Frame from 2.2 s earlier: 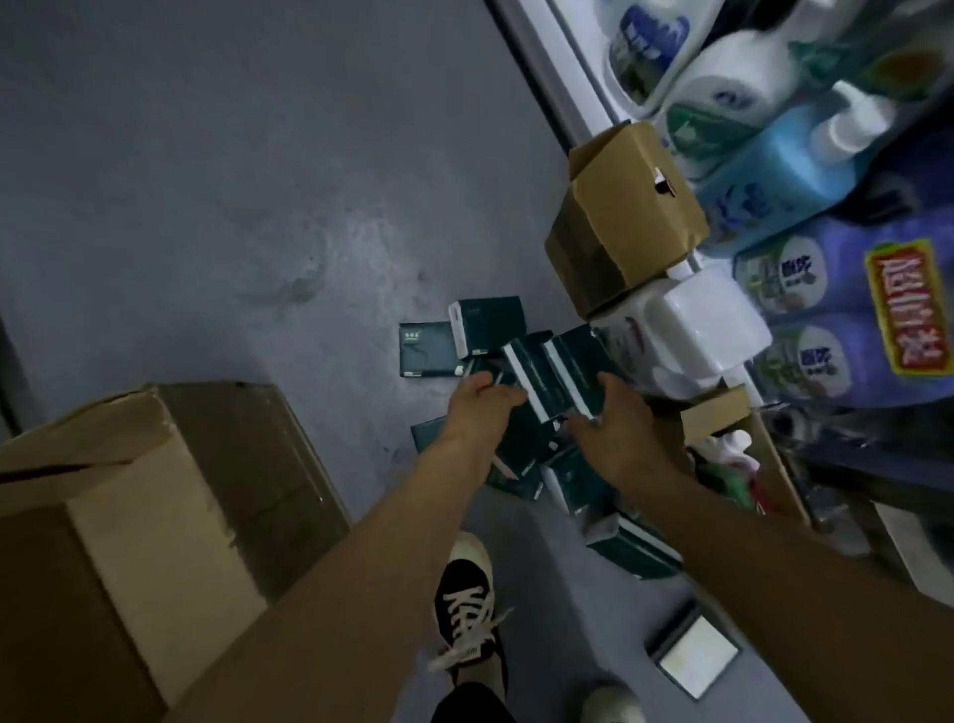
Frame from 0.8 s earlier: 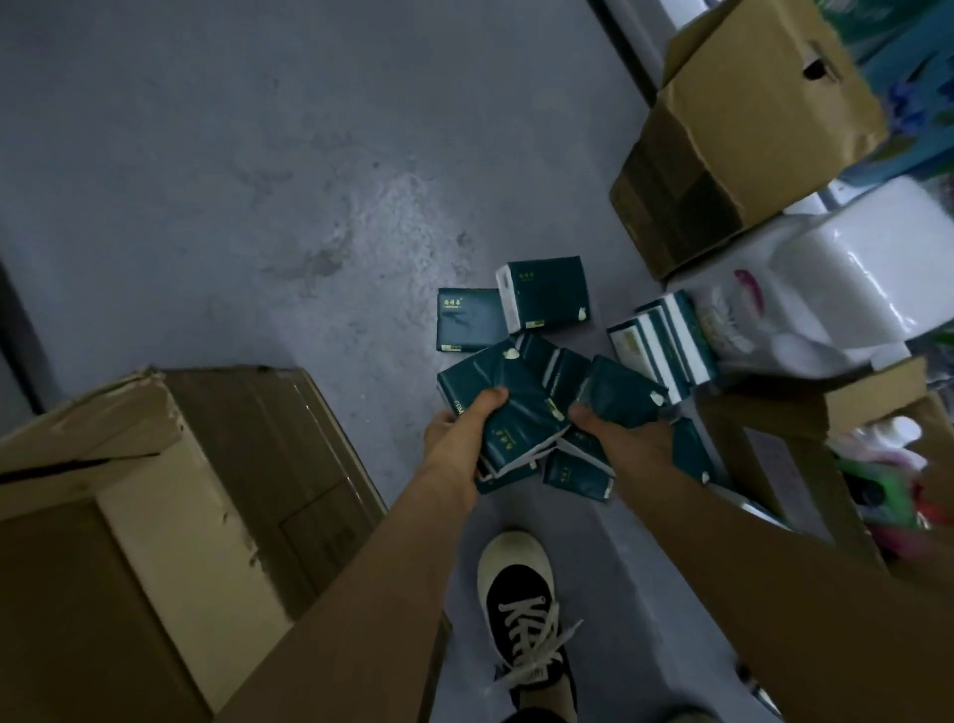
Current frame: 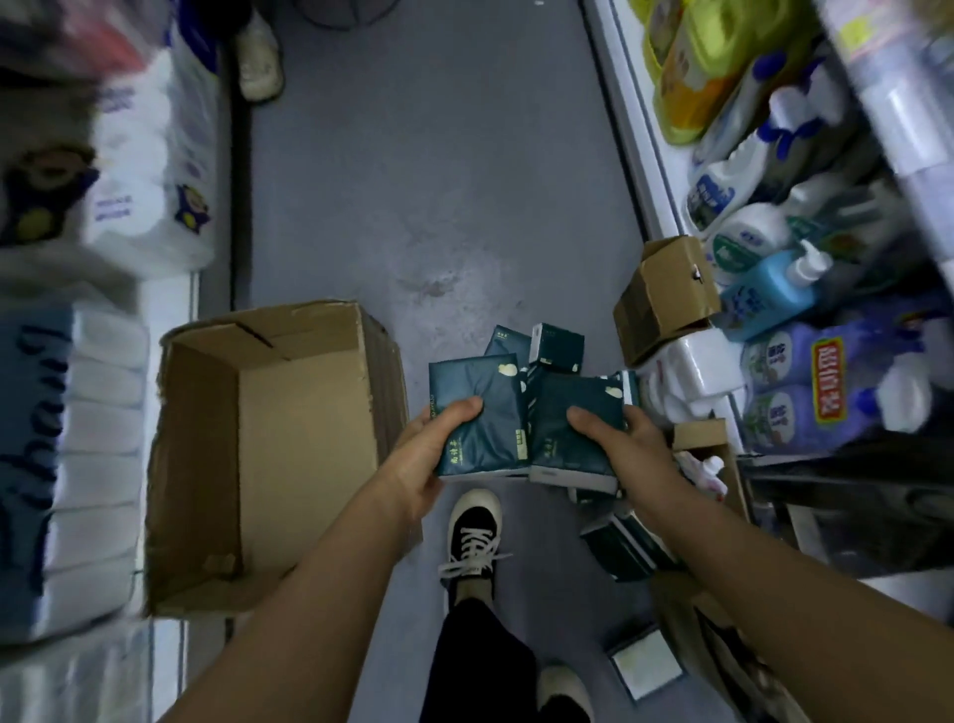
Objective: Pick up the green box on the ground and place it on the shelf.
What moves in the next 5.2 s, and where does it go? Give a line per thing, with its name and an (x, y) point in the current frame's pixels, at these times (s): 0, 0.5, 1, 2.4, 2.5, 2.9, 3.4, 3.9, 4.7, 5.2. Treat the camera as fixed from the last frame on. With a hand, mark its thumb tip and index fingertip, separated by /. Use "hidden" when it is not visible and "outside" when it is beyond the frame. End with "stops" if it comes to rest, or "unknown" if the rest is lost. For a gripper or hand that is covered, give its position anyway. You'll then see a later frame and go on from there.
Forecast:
dark green tissue pack: (575, 431) (354, 621) hidden hidden hidden hidden hidden hidden hidden hidden
dark green tissue pack: (479, 414) outside hidden hidden hidden hidden hidden hidden hidden hidden
left hand: (491, 408)/(485, 407) outside/(201, 716) unknown
right hand: (569, 411)/(582, 401) (400, 568)/(447, 534) unknown

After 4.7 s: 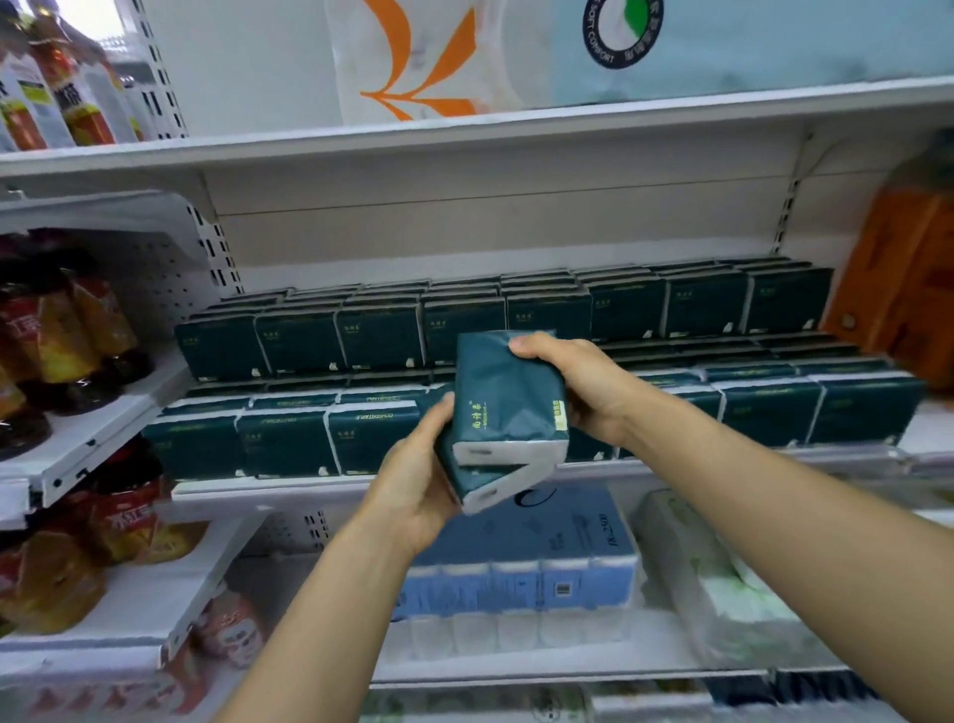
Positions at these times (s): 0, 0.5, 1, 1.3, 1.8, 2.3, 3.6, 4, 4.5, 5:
dark green tissue pack: (510, 397) (678, 285) (642, 309) (630, 314) (632, 318) (627, 306) stops
dark green tissue pack: (489, 477) (548, 375) (581, 356) (584, 354) (594, 353) (691, 333) (734, 305) (731, 307) (780, 315) (780, 315)
left hand: (458, 388)/(493, 408) (517, 351)/(525, 351) (544, 332)/(550, 333) (546, 329)/(553, 331) (557, 325)/(559, 329) (661, 314)/(650, 321) (668, 316)/(646, 313) (660, 313)/(646, 313) (693, 315)/(695, 314) (845, 578)/(857, 586)
right hand: (501, 349)/(500, 362) (703, 301)/(710, 301) (672, 331)/(675, 315) (657, 336)/(665, 325) (653, 341)/(666, 333) (692, 267)/(681, 303) (736, 321)/(747, 312) (732, 322)/(755, 306) (776, 317)/(790, 312) outside

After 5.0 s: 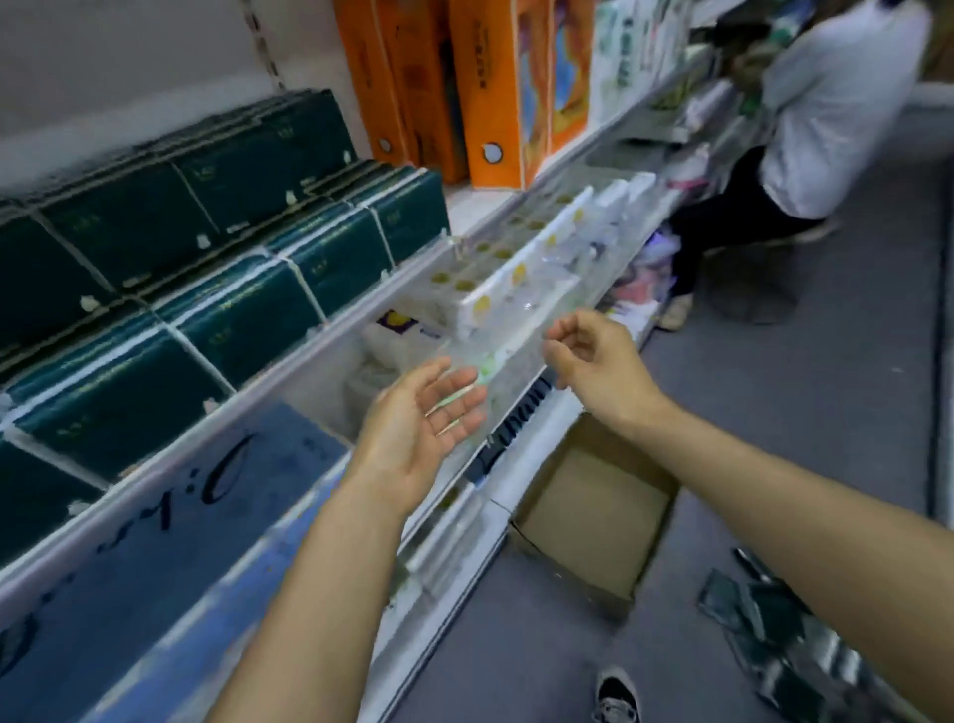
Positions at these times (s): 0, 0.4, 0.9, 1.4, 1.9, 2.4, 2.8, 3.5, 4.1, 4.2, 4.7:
dark green tissue pack: hidden (799, 700) (799, 700) (799, 700) (799, 700) (799, 703) (803, 686) (848, 624) (884, 562) (896, 550) (850, 449)
dark green tissue pack: hidden (784, 622) (784, 622) (784, 622) (784, 622) (789, 625) (790, 629) (804, 583) (811, 534) (806, 530) (739, 455)
dark green tissue pack: hidden hidden (772, 597) (772, 597) (772, 597) (780, 597) (782, 604) (785, 562) (776, 514) (765, 509) (692, 447)
left hand: (446, 363)/(456, 363) (677, 472)/(688, 476) (821, 560)/(836, 568) (854, 602)/(863, 607) (802, 614)/(793, 611) (795, 622)/(761, 581) (795, 635)/(774, 599) (820, 589)/(788, 581) (829, 539)/(783, 536) (826, 536)/(777, 534) (745, 460)/(713, 458)
right hand: (546, 338)/(550, 344) (822, 511)/(820, 512) (948, 650)/(945, 652) (898, 676)/(894, 685) (823, 676)/(829, 688) (804, 674)/(785, 708) (795, 651)/(793, 698) (837, 610)/(833, 620) (896, 551)/(882, 558) (911, 540)/(891, 548) (850, 448)/(859, 440)

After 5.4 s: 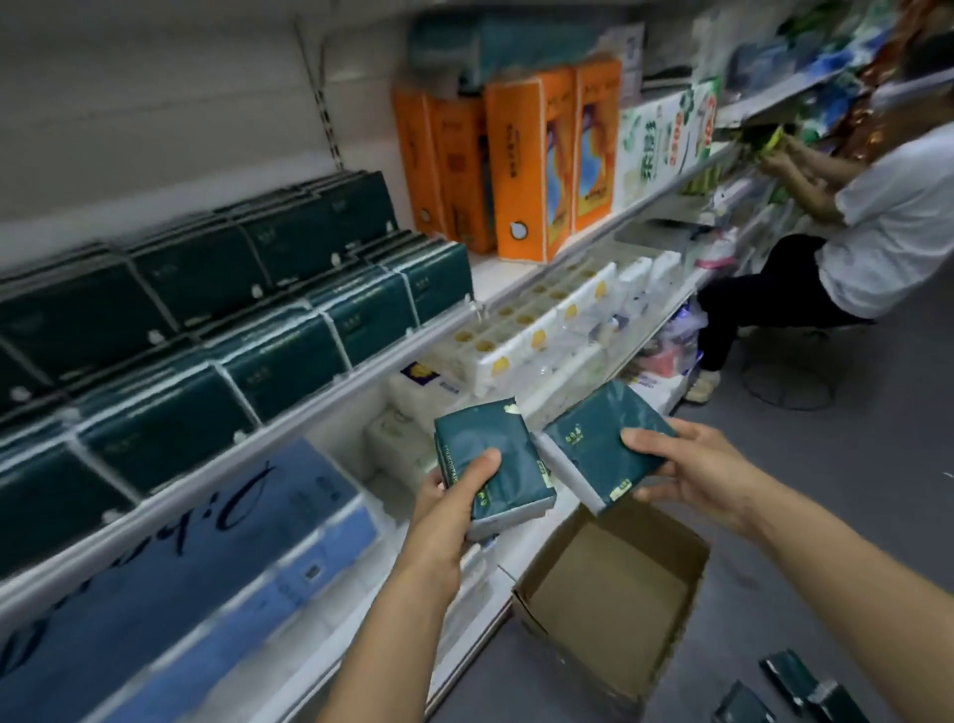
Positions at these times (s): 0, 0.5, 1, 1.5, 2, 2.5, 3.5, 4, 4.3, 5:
dark green tissue pack: (608, 443) (498, 367) (457, 202) (381, 191) (375, 210) stops
dark green tissue pack: (495, 464) (368, 385) (350, 237) (322, 224) (327, 225) (327, 228) (9, 373) outside outside outside
dark green tissue pack: hidden hidden (376, 297) (347, 278) (352, 277) (355, 281) outside outside outside hidden
left hand: (502, 459)/(479, 458) (373, 368)/(363, 376) (347, 223)/(340, 252) (309, 214)/(315, 238) (315, 219)/(320, 239) (326, 216)/(309, 252) outside outside unknown
right hand: (621, 437)/(615, 432) (515, 351)/(508, 360) (477, 205)/(464, 208) (396, 185)/(400, 172) (389, 212)/(391, 206) (390, 164)/(409, 167) outside outside outside outside

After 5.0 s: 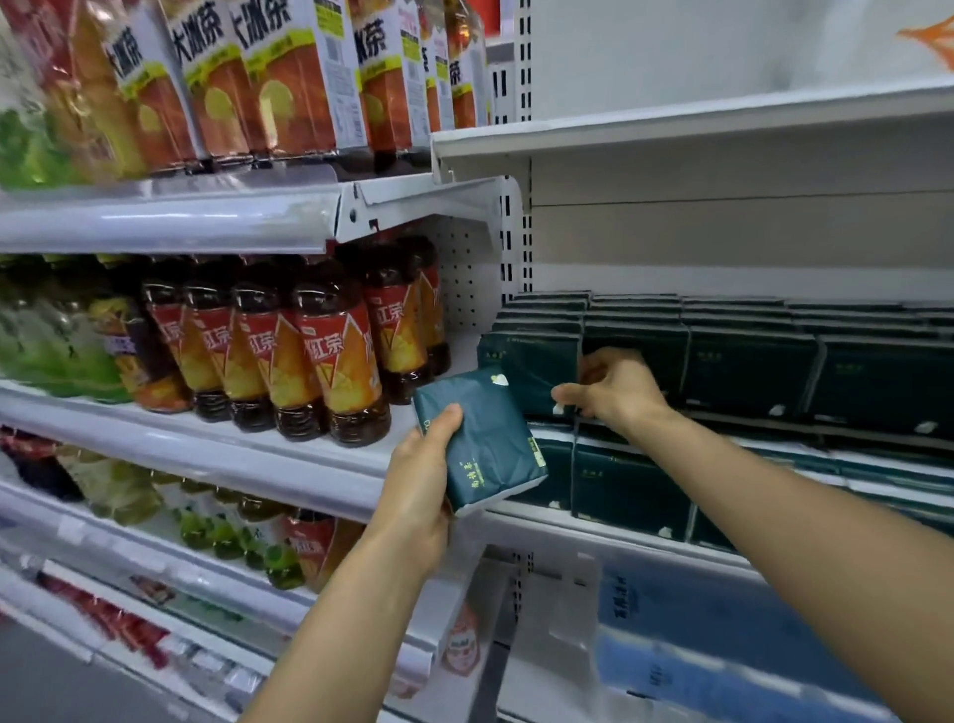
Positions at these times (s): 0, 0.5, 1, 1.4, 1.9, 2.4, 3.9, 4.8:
dark green tissue pack: (481, 440) (476, 434) (484, 432) (557, 451) (654, 365) (634, 377) hidden hidden
left hand: (465, 406)/(472, 405) (459, 403)/(470, 400) (463, 396)/(479, 399) (556, 405)/(551, 413) (524, 352)/(468, 338) (530, 364)/(498, 345) outside unknown
right hand: (547, 393)/(572, 379) (550, 388)/(582, 370) (570, 370)/(600, 363) (554, 397)/(569, 424) (679, 375)/(693, 363) (658, 379)/(692, 365) outside unknown

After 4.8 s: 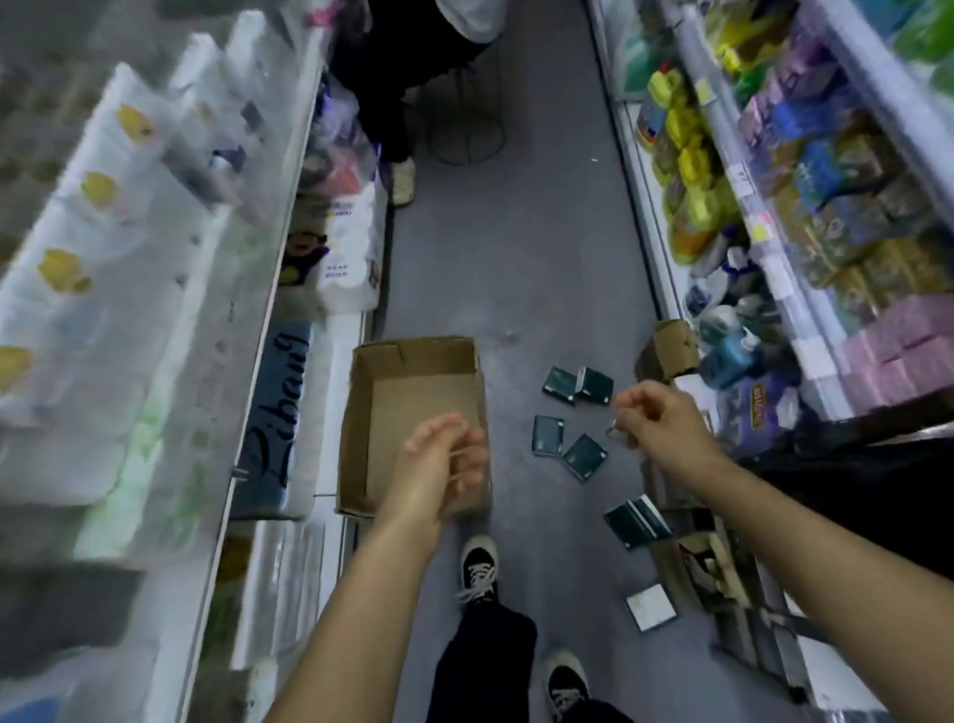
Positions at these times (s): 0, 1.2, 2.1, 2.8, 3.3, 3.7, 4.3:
dark green tissue pack: (547, 435) (547, 435) (555, 428) (551, 412) (539, 386) (545, 350) (492, 296)
dark green tissue pack: (584, 456) (584, 456) (577, 439) (566, 425) (560, 407) (573, 368) (530, 321)
dark green tissue pack: hidden (620, 414) (620, 414) (613, 420) (605, 400) (620, 348) (597, 300)
left hand: (461, 424)/(468, 417) (549, 436)/(545, 427) (560, 421)/(554, 429) (575, 415)/(554, 421) (566, 397)/(545, 395) (582, 352)/(556, 360) (533, 308)/(505, 306)
right hand: (621, 414)/(618, 415) (591, 467)/(603, 471) (583, 437)/(583, 435) (612, 426)/(618, 427) (612, 416)/(617, 402) (628, 358)/(634, 363) (615, 284)/(610, 235)

